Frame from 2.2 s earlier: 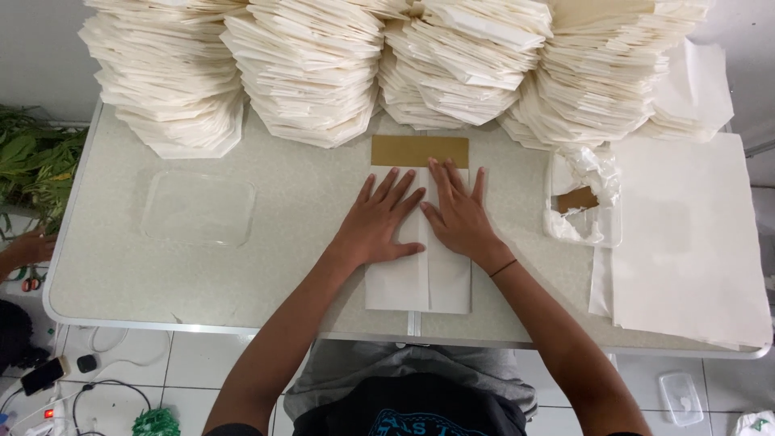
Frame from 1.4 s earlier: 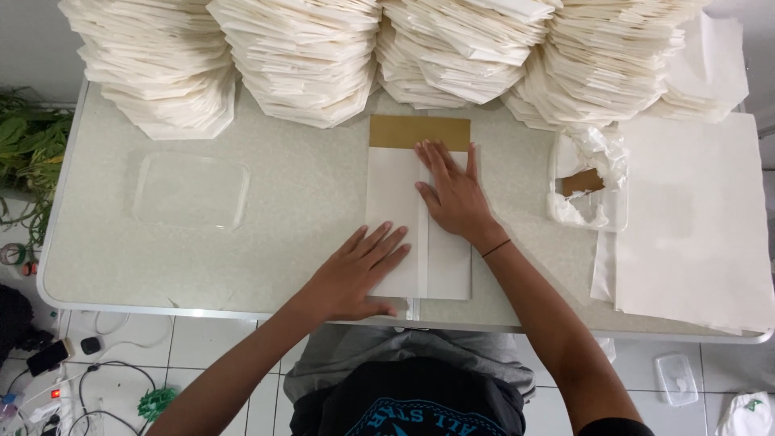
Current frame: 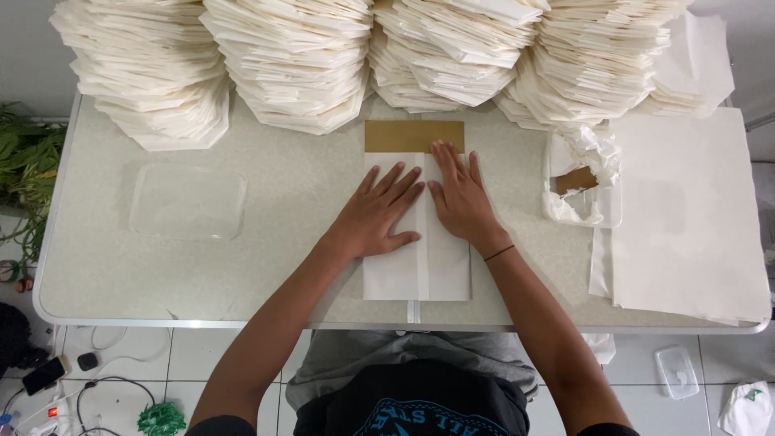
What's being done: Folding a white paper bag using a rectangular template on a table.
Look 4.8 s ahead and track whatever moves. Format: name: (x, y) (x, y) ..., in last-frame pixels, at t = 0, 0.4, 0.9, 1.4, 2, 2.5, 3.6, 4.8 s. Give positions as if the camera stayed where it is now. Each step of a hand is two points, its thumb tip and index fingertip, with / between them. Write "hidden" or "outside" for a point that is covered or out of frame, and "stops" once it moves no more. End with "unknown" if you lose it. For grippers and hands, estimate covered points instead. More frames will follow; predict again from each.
left hand: (422, 238)/(425, 184) (421, 237)/(426, 184) (421, 236)/(426, 184) (420, 237)/(424, 184) (418, 234)/(422, 183) (420, 236)/(422, 184) (392, 373)/(386, 286) (404, 302)/(411, 273)
right hand: (430, 181)/(434, 144) (432, 180)/(431, 143) (432, 180)/(447, 138) (452, 208)/(462, 164) (464, 307)/(469, 259) (473, 291)/(466, 256) (410, 202)/(413, 154) (446, 301)/(461, 265)

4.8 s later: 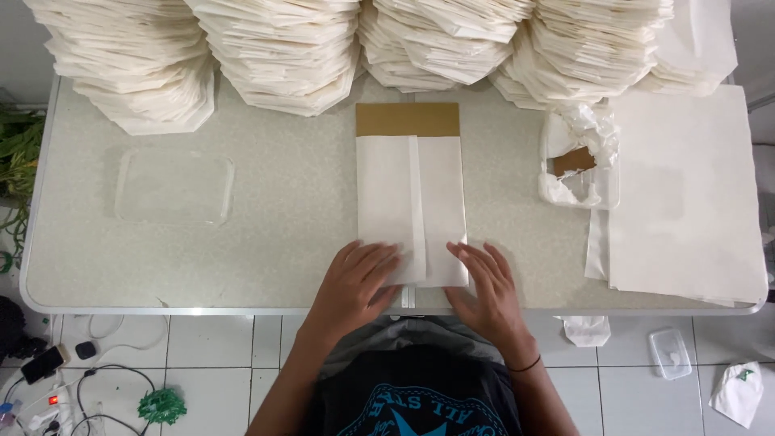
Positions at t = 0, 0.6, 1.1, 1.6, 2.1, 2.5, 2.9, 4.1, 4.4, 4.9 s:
left hand: (399, 288)/(405, 259) (322, 284)/(291, 277) (392, 254)/(358, 208) (390, 255)/(358, 206) (389, 255)/(358, 208) (390, 257)/(358, 208) (389, 255)/(358, 207) (364, 251)/(327, 209) (332, 242)/(285, 219) (344, 241)/(305, 204)
right hand: (441, 286)/(456, 249) (498, 271)/(534, 261) (438, 266)/(462, 216) (441, 258)/(464, 213) (442, 256)/(463, 210) (442, 255)/(463, 208) (443, 255)/(462, 208) (480, 245)/(525, 211) (499, 236)/(541, 213) (481, 237)/(504, 209)

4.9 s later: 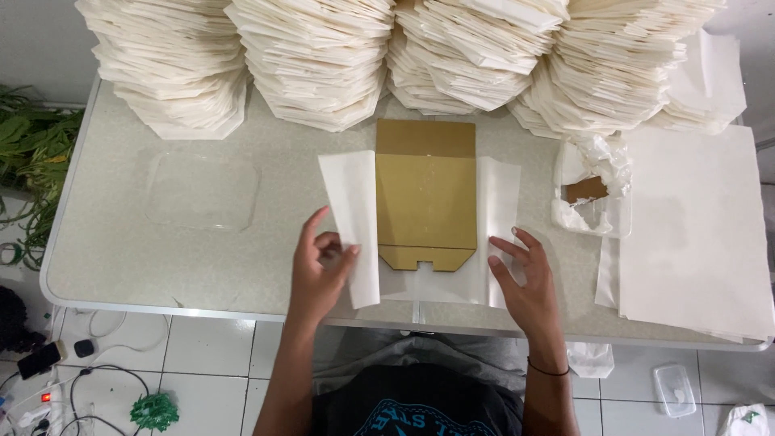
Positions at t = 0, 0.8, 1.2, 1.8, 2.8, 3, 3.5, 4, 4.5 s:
left hand: (359, 251)/(322, 213) (404, 233)/(408, 195) (416, 223)/(408, 175) (418, 222)/(416, 179) (426, 239)/(428, 188) (420, 272)/(425, 219) (412, 255)/(425, 217) (428, 244)/(439, 216) (427, 240)/(438, 215)
right hand: (493, 255)/(516, 229) (522, 218)/(509, 197) (455, 185)/(469, 150) (440, 189)/(455, 150) (430, 194)/(433, 154) (429, 191)/(434, 153) (429, 191)/(441, 149) (441, 184)/(455, 143) (441, 186)/(466, 146)

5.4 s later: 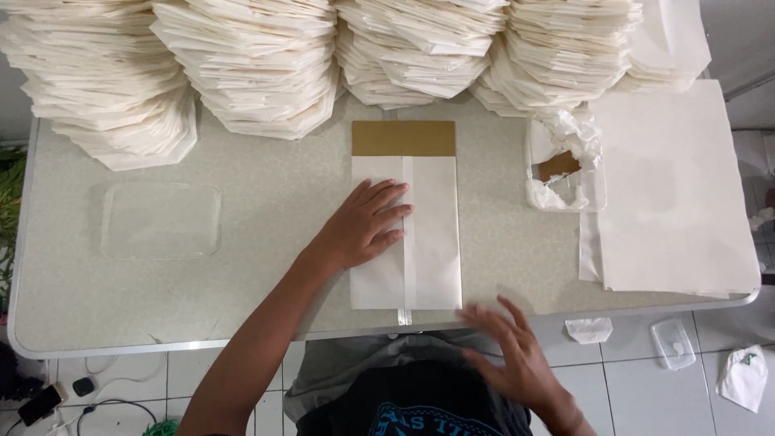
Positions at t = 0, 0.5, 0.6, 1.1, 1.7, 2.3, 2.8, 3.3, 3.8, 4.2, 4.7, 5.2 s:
white paper sheet: (406, 231) (419, 231) stops
left hand: (400, 233)/(410, 210) (393, 227)/(391, 207) (391, 228)/(395, 210) (387, 216)/(395, 211) (386, 216)/(392, 212) (388, 220)/(391, 184) (387, 219)/(391, 183) (386, 219)/(396, 187) stops
right hand: (461, 352)/(476, 310) (498, 289)/(529, 307) (514, 286)/(558, 293) (544, 200)/(543, 193) (540, 201)/(540, 201) (571, 190)/(506, 179) (426, 161)/(406, 154) (431, 155)/(408, 153) stops

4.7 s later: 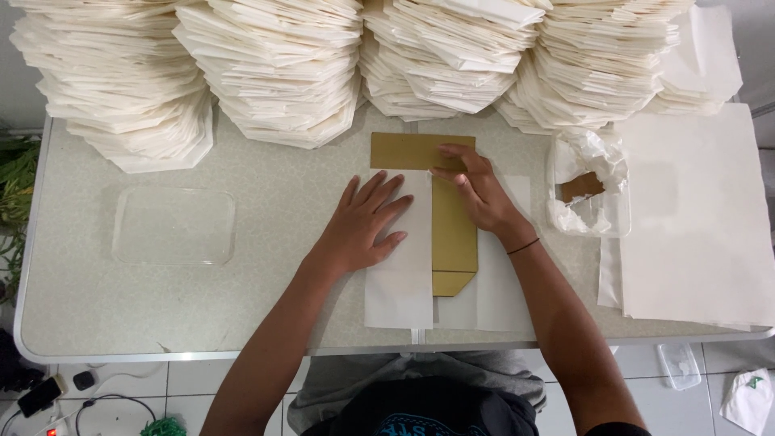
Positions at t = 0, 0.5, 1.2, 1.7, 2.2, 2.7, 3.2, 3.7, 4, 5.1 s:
right hand: (460, 174)/(429, 172) (456, 176)/(427, 169) (456, 185)/(426, 194) (454, 188)/(425, 192) (449, 195)/(425, 194) (446, 203)/(427, 203) (445, 205)/(429, 213) (439, 219)/(429, 222) (444, 213)/(430, 213) (441, 223)/(430, 228)

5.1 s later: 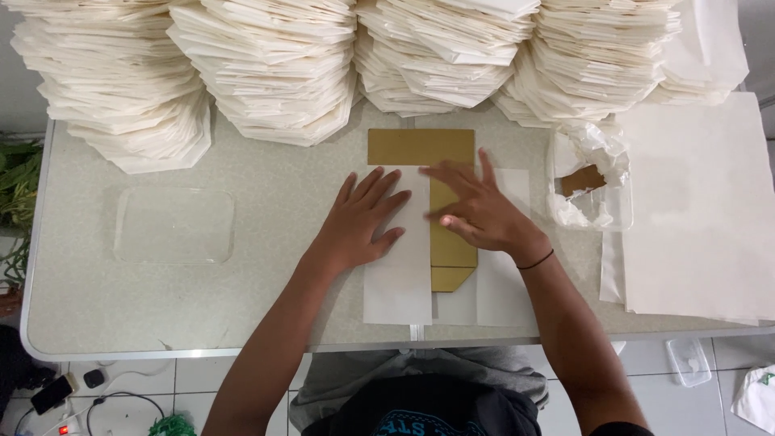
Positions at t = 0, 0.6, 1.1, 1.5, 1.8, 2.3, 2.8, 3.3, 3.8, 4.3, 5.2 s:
left hand: (400, 232)/(409, 197) (415, 270)/(411, 199) stops
right hand: (438, 218)/(428, 225) (423, 254)/(429, 214) (437, 250)/(423, 230) (444, 238)/(423, 237) (444, 240)/(425, 229) (448, 243)/(425, 246) (445, 249)/(421, 251) (438, 263)/(426, 253) (440, 271)/(427, 261) (438, 268)/(427, 257) (442, 264)/(426, 255)

